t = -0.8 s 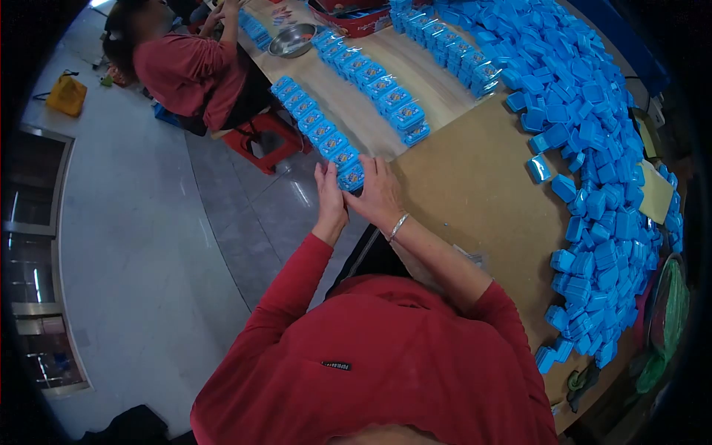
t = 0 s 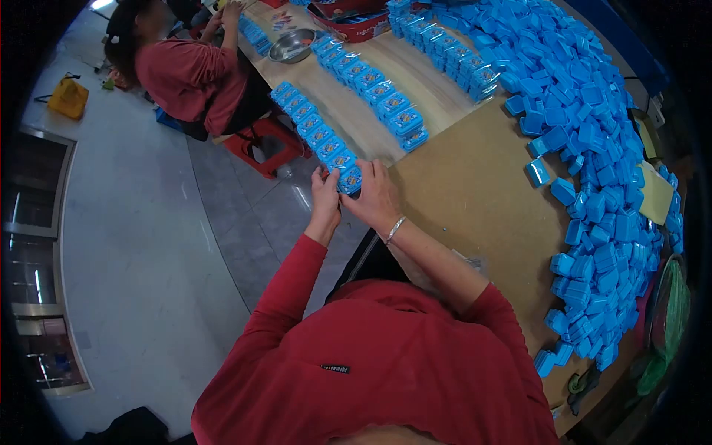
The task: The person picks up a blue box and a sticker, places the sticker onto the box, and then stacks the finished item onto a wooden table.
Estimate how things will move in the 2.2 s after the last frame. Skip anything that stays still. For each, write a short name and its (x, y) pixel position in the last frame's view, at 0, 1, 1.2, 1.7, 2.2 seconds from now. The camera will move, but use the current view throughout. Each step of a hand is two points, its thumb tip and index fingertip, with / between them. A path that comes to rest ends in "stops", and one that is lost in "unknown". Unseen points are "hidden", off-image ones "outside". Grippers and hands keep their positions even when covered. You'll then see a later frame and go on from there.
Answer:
left hand: (335, 169)/(325, 164) (298, 51)/(306, 48) (301, 53)/(317, 47) (312, 47)/(331, 43) (311, 47)/(331, 43)
right hand: (346, 194)/(360, 165) (338, 121)/(338, 103) (340, 114)/(341, 99) (349, 106)/(355, 88) (350, 113)/(355, 99)

